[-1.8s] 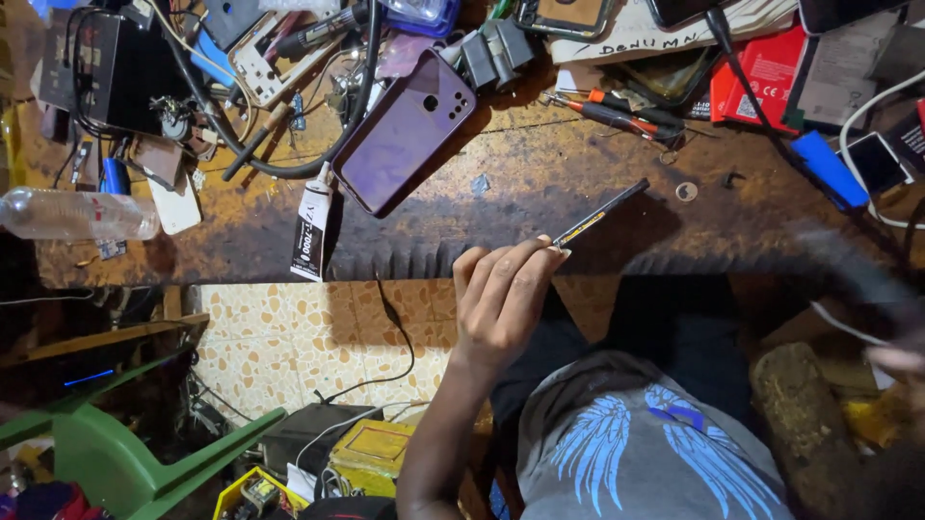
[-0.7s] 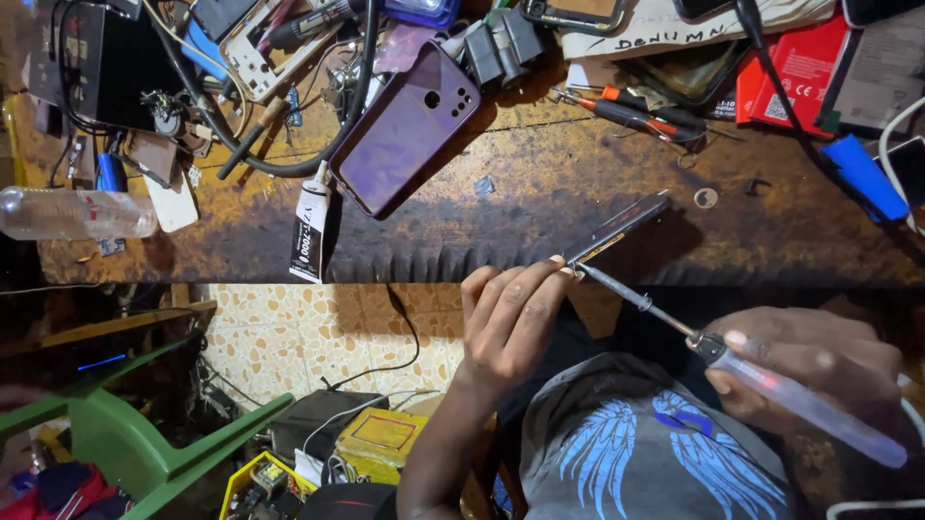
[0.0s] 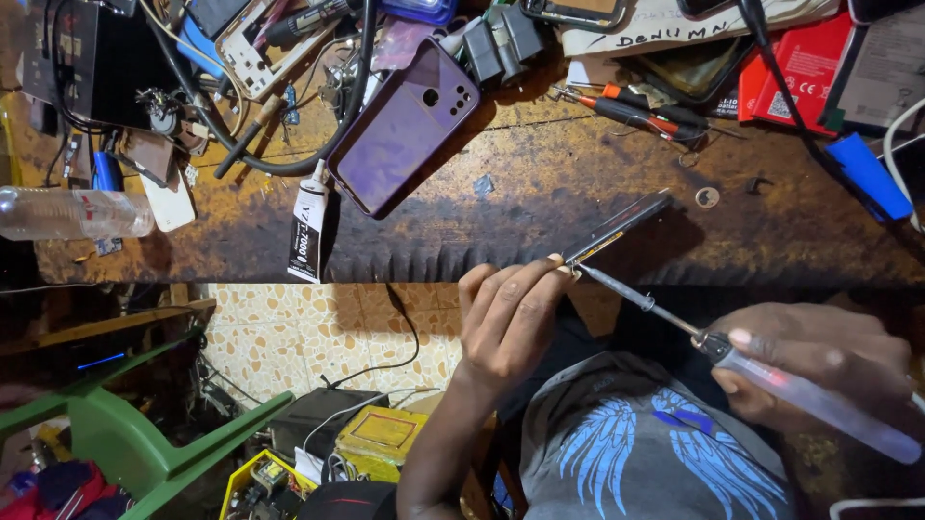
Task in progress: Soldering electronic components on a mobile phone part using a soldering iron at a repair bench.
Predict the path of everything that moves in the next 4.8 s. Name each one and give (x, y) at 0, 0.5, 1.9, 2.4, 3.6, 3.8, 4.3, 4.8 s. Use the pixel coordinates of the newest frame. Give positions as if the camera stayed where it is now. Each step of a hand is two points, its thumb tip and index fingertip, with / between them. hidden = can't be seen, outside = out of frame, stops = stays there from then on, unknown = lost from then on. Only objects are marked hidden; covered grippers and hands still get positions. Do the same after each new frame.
soldering iron with translucent handle: (721, 351) (687, 279) (762, 331) (727, 325) (719, 319) stops
left hand: (558, 285)/(565, 273) (565, 284)/(571, 274) (567, 268)/(567, 265) stops
right hand: (725, 353)/(737, 346) (633, 328)/(634, 315) (795, 391)/(780, 326) (763, 370)/(745, 326) (751, 359)/(733, 318) (750, 368)/(729, 330) (765, 389)/(728, 331) (738, 353)/(756, 367)

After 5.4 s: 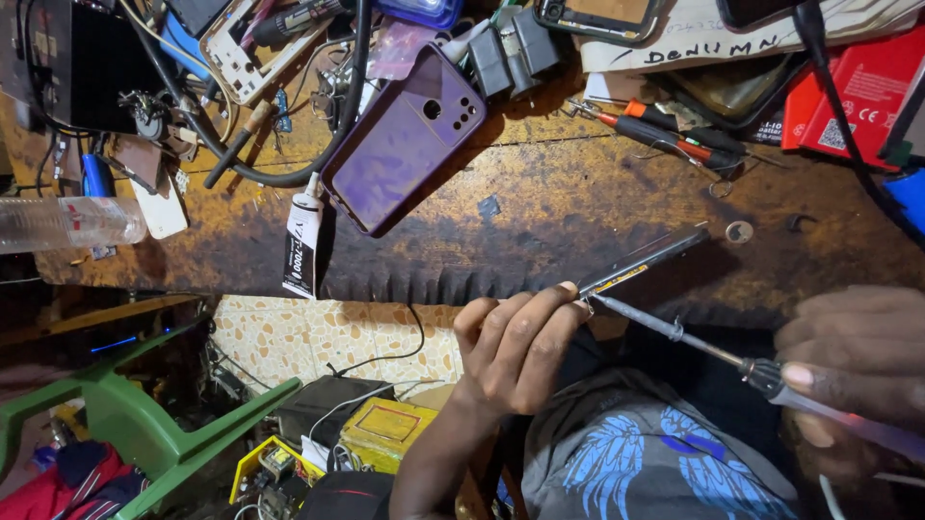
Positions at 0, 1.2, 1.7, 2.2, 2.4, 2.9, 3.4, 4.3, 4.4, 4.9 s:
soldering iron with translucent handle: (763, 377) (677, 281) (651, 268) (670, 249) (684, 244) (675, 243) (712, 290) (694, 330) (677, 331) (670, 325)
left hand: (584, 303)/(576, 308) (573, 306)/(574, 307) (577, 320)/(580, 317) (600, 320)/(599, 315) (603, 320)/(602, 314) (610, 313)/(612, 305) (609, 310)/(611, 302) (625, 279)/(617, 281) (629, 273)/(618, 278) (618, 277)/(614, 269)
right hand: (798, 449)/(775, 384) (620, 322)/(653, 321) (609, 316)/(650, 323) (619, 307)/(665, 301) (625, 307)/(673, 301) (620, 315)/(664, 302) (604, 382)/(687, 342) (615, 381)/(653, 381) (621, 373)/(646, 379) (632, 366)/(639, 371)

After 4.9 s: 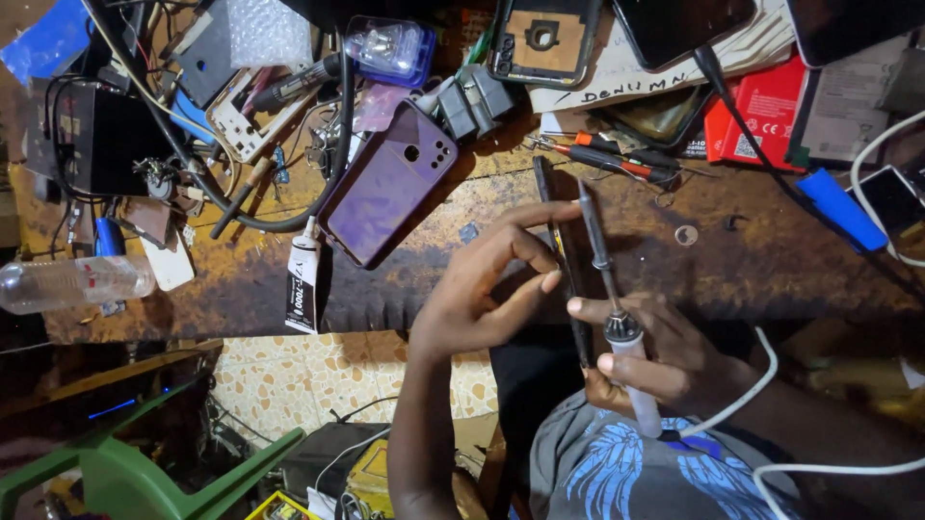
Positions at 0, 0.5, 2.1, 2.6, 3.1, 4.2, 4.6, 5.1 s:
black mobile phone: (565, 267) (559, 264) (562, 248) (561, 251) (556, 251) (562, 249) (562, 269) (553, 275)
soldering iron with translucent handle: (620, 321) (648, 317) hidden hidden (758, 306) (776, 289) (614, 236) (577, 238)
left hand: (560, 278)/(557, 272) (535, 262)/(529, 259) (540, 257)/(548, 252) (544, 251)/(551, 247) (541, 255)/(548, 249) (540, 255)/(551, 247) (534, 261)/(547, 252) (541, 273)/(538, 265)
right hand: (594, 362)/(596, 363) (599, 383)/(630, 353) unknown

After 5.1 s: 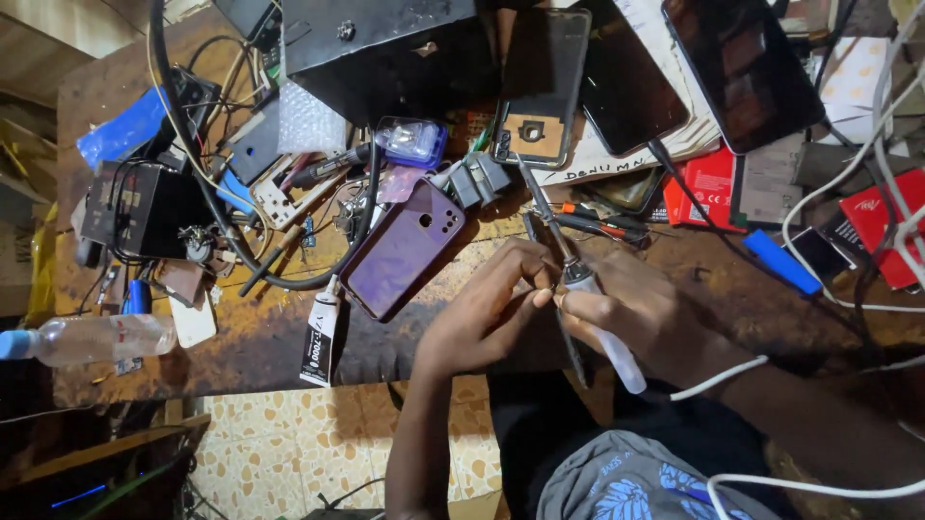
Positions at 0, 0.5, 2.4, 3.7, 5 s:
black mobile phone: (558, 300) (546, 299) (563, 271) stops
soldering iron with translucent handle: (575, 270) (741, 276) (755, 297) (730, 279) (749, 290)
left hand: (547, 297)/(545, 291) (533, 290)/(536, 286) (548, 267)/(556, 271) stops
right hand: (564, 309)/(554, 301) (715, 281)/(697, 320) (754, 271)/(819, 317) (759, 297)/(729, 248) (746, 263)/(809, 309)

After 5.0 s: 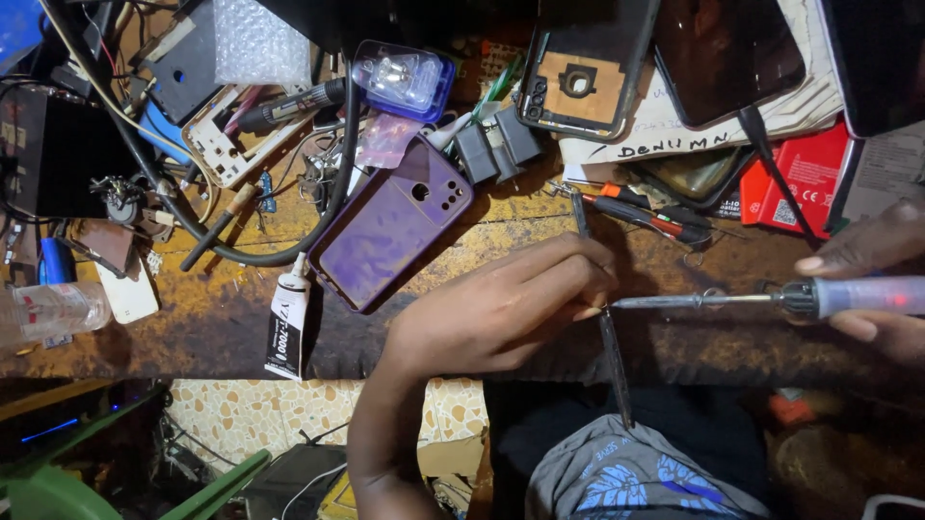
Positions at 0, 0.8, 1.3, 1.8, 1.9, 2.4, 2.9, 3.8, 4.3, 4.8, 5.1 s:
black mobile phone: (604, 311) (606, 313) (616, 319) (618, 326) (619, 325) (614, 319) (613, 318) (612, 318) (610, 317) (626, 310) (622, 312)
soldering iron with translucent handle: (798, 298) (823, 290) (828, 301) (834, 315) (815, 310) (803, 312) (805, 320) (810, 318) (814, 318) (819, 358) (791, 362)
right hand: (799, 263)/(872, 331) (831, 259)/(902, 324) unknown

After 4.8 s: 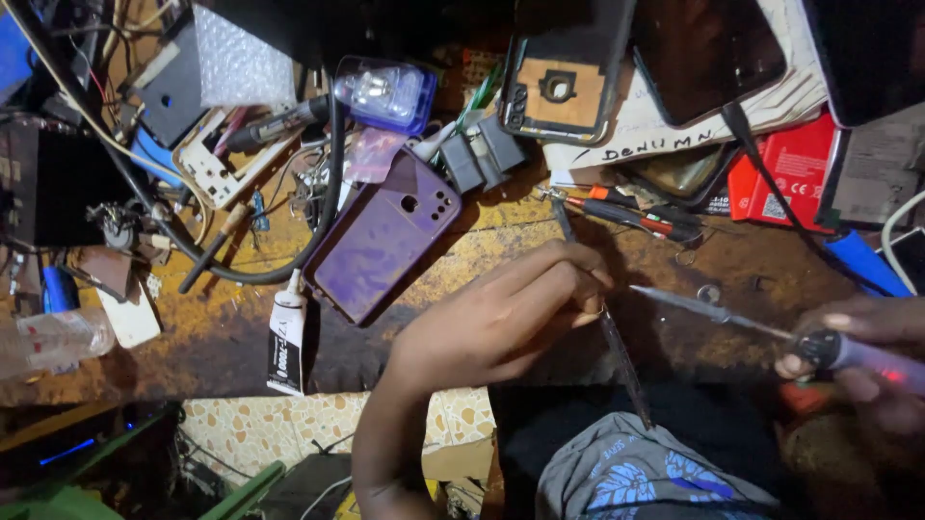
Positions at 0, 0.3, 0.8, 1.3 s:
soldering iron with translucent handle: (815, 347) (781, 354) (775, 344) (769, 343)
right hand: (836, 319)/(798, 364) (817, 352)/(787, 346) (810, 359)/(772, 313) (806, 357)/(778, 314)

